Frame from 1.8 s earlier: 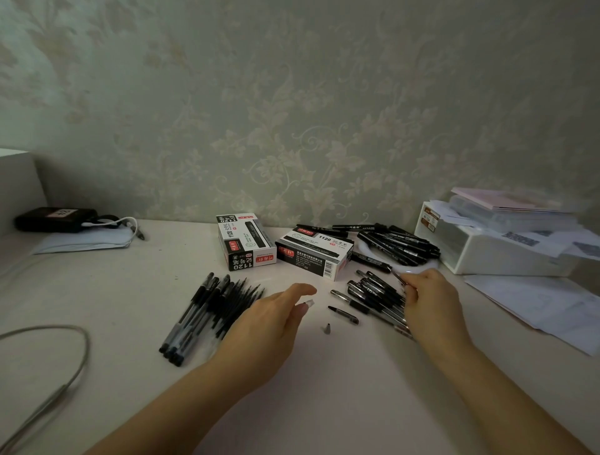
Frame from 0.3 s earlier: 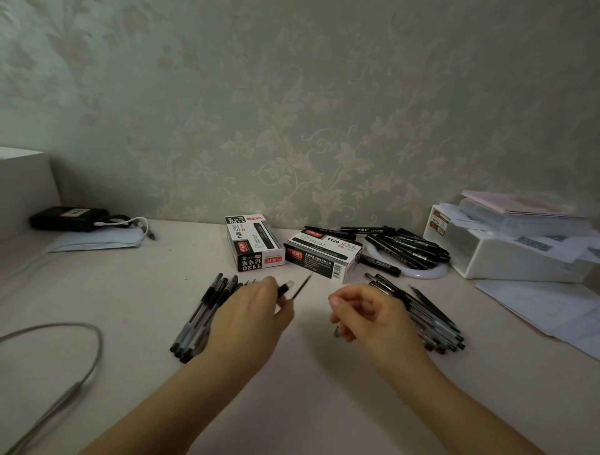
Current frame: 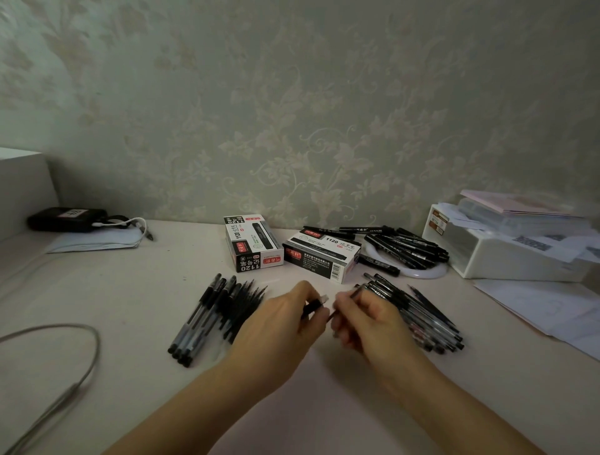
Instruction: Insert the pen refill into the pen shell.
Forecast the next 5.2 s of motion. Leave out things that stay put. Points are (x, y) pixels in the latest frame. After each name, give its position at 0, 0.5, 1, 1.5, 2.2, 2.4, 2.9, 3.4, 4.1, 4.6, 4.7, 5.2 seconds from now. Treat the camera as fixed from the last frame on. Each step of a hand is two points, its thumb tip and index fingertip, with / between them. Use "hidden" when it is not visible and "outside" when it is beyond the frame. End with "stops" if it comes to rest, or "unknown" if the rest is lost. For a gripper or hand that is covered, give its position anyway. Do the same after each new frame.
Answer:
clear pen shell with black grip: (311, 307) (307, 311) (308, 314) (299, 310) (304, 322) (313, 320) (310, 319) (312, 319) (302, 313) (299, 314) (299, 315) (305, 318)
black pen refill: (343, 304) (363, 289) (338, 297) (321, 297) hidden hidden hidden hidden hidden hidden hidden hidden
silver pen tip cone: (336, 333) (336, 333) (336, 333) (334, 328) (324, 318) (326, 320) (327, 318) (329, 318) (325, 308) (321, 311) (320, 311) hidden
clear pen cap with black clip: (350, 316) (350, 316) (350, 316) (350, 316) (350, 316) (350, 316) (350, 316) (350, 316) (350, 316) (340, 307) (338, 312) (333, 315)
left hand: (330, 306)/(320, 309) (330, 305)/(332, 306) (331, 311)/(328, 307) (317, 305)/(323, 301) (321, 317)/(322, 322) (319, 315)/(327, 315) (324, 318)/(330, 313) (325, 321)/(329, 316) (315, 311)/(315, 311) (312, 312)/(317, 308) (312, 312)/(317, 309) (322, 316)/(324, 309)
right hand: (337, 294)/(328, 309) (374, 275)/(361, 286) (327, 298)/(320, 303) (330, 326)/(330, 327) (324, 323)/(323, 314) (327, 321)/(326, 317) (324, 310)/(325, 321) (327, 307)/(334, 334) (349, 293)/(350, 303) (343, 304)/(342, 308) (339, 307)/(335, 308) (328, 315)/(324, 308)

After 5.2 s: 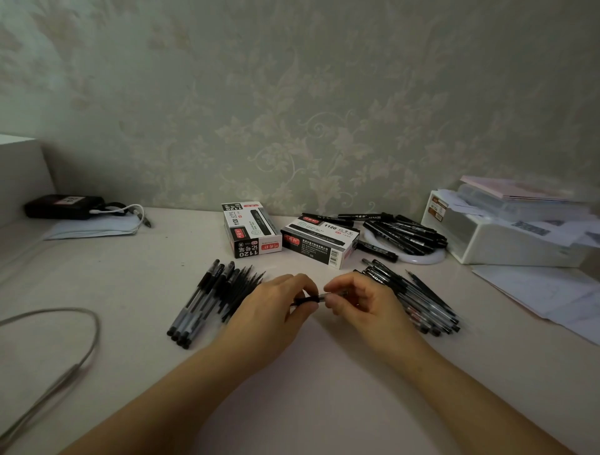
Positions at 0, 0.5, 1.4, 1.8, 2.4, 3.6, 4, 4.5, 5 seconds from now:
clear pen shell with black grip: (303, 301) (307, 300) (214, 267) hidden hidden hidden hidden hidden hidden
clear pen shell with black grip: hidden hidden hidden (374, 297) (353, 287) (306, 302) (299, 290) (301, 303) (308, 302)
clear pen cap with black clip: hidden hidden hidden (347, 284) (331, 266) (326, 294) (338, 291) (329, 304) hidden
silver pen tip cone: hidden hidden hidden hidden hidden hidden (311, 284) (318, 300) (324, 301)
left hand: (319, 299)/(321, 293) (319, 298)/(322, 300) (212, 264)/(214, 265) (269, 266)/(273, 266) (312, 289)/(312, 293) (327, 299)/(313, 300) (305, 289)/(302, 292) (311, 299)/(313, 295) (324, 297)/(320, 298)
right hand: (325, 299)/(322, 292) (325, 300)/(321, 298) (333, 290)/(329, 284) (366, 290)/(366, 283) (342, 280)/(342, 283) (322, 290)/(322, 301) (341, 296)/(344, 290) (336, 300)/(339, 298) (326, 294)/(323, 307)

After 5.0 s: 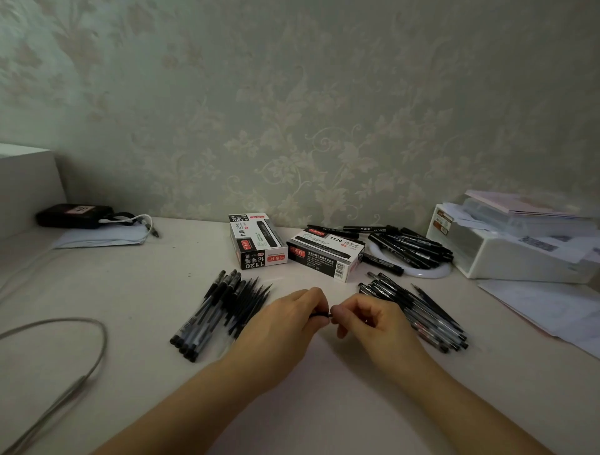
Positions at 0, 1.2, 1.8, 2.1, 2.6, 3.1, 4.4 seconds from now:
clear pen shell with black grip: (315, 316) (313, 313) (316, 313) (317, 312) (316, 310) (319, 309) (320, 303)
silver pen tip cone: (331, 315) (329, 312) (331, 313) (332, 312) (350, 314) (342, 322) (344, 323)
black pen refill: hidden hidden hidden hidden (330, 307) (333, 306) (359, 288)
left hand: (331, 311)/(326, 312) (328, 311)/(325, 313) (330, 311)/(332, 308) (330, 311)/(332, 306) (321, 305)/(333, 300) (319, 307)/(337, 297) (322, 300)/(343, 287)
right hand: (333, 309)/(329, 321) (327, 311)/(327, 303) (330, 310)/(329, 305) (332, 309)/(329, 311) (353, 316)/(343, 316) (342, 320)/(335, 321) (365, 280)/(351, 281)

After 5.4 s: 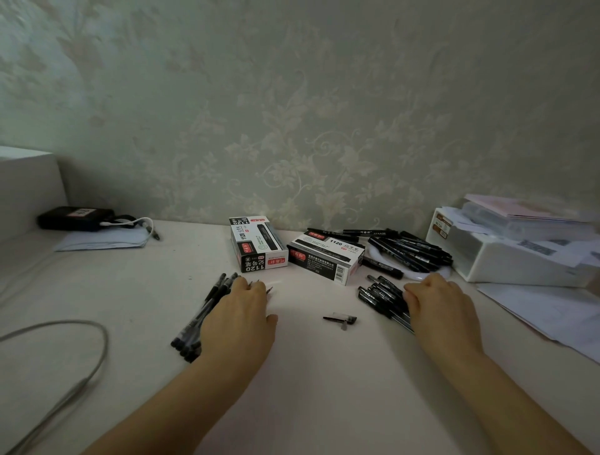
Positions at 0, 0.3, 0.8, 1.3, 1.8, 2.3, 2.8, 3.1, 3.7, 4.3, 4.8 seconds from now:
silver pen tip cone: (344, 326) (344, 326) (344, 326) (344, 326) (344, 326) (344, 326) (344, 326) (344, 326) (344, 326) (342, 325) (340, 305)
black pen refill: hidden hidden hidden (334, 296) (358, 292) (376, 285) (369, 289) (351, 292) (332, 303) (328, 303) (332, 308)
left hand: (278, 304)/(264, 289) (261, 302)/(254, 296) (254, 310)/(253, 290) (330, 304)/(320, 302) (321, 299)/(320, 306) (328, 302)/(327, 304) (333, 303)/(332, 309) (332, 306)/(330, 311) (330, 307)/(329, 309) (326, 304)/(326, 307) (330, 308)/(331, 310)
right hand: (410, 287)/(408, 297) (366, 297)/(365, 292) (346, 306)/(343, 298) (336, 301)/(325, 300) (369, 281)/(360, 287) (366, 281)/(351, 287) (359, 288)/(344, 292) (341, 290)/(339, 282) (347, 290)/(332, 296) (339, 323)/(332, 317) (339, 302)/(339, 297)

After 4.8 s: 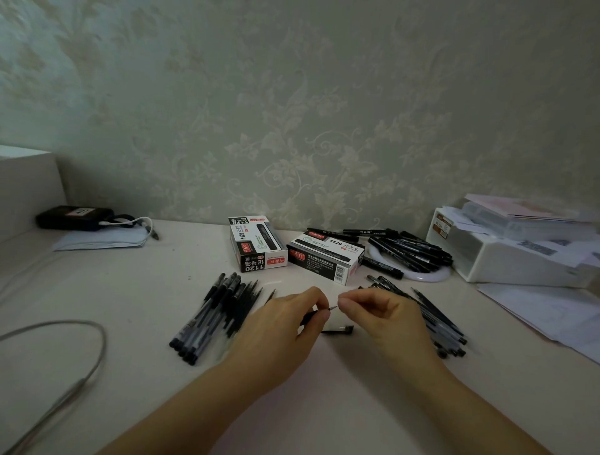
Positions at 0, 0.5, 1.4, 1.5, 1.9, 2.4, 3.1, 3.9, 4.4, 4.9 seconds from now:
silver pen tip cone: (339, 305) (331, 311) hidden hidden hidden hidden (336, 320) hidden hidden (327, 302)
left hand: (330, 309)/(330, 310) (333, 313)/(333, 311) (331, 316)/(332, 315) (332, 318)/(334, 318) (331, 316)/(330, 315) (332, 317)/(329, 315) (337, 322)/(334, 319) (338, 322)/(334, 319) (335, 320)/(333, 319) (324, 306)/(327, 293)
right hand: (339, 302)/(339, 297) (331, 314)/(329, 307) (328, 312)/(328, 316) (329, 312)/(329, 320) (330, 311)/(330, 317) (333, 317)/(326, 315) (336, 304)/(340, 337) (334, 307)/(340, 340) (334, 312)/(337, 334) (338, 310)/(339, 292)

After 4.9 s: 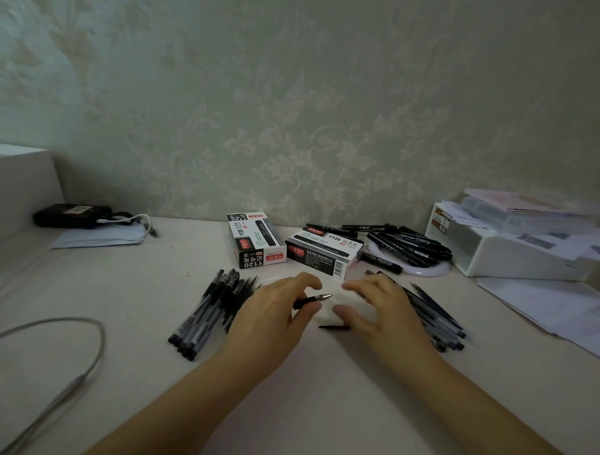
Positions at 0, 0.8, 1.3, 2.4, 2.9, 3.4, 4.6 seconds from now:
clear pen shell with black grip: (303, 301) (301, 308) (307, 312) (306, 304) (222, 278) (231, 283) hidden
clear pen cap with black clip: (336, 326) (333, 310) (336, 310) (333, 301) (236, 268) hidden hidden
left hand: (323, 301)/(326, 289) (318, 303)/(328, 296) (325, 311)/(324, 305) (321, 300)/(318, 301) (227, 271)/(224, 273) (240, 272)/(238, 272) (275, 296)/(291, 296)
right hand: (336, 305)/(338, 287) (335, 308)/(331, 304) (332, 313)/(326, 307) (329, 305)/(324, 296) (337, 302)/(333, 295) (363, 295)/(360, 285) (356, 293)/(357, 280)

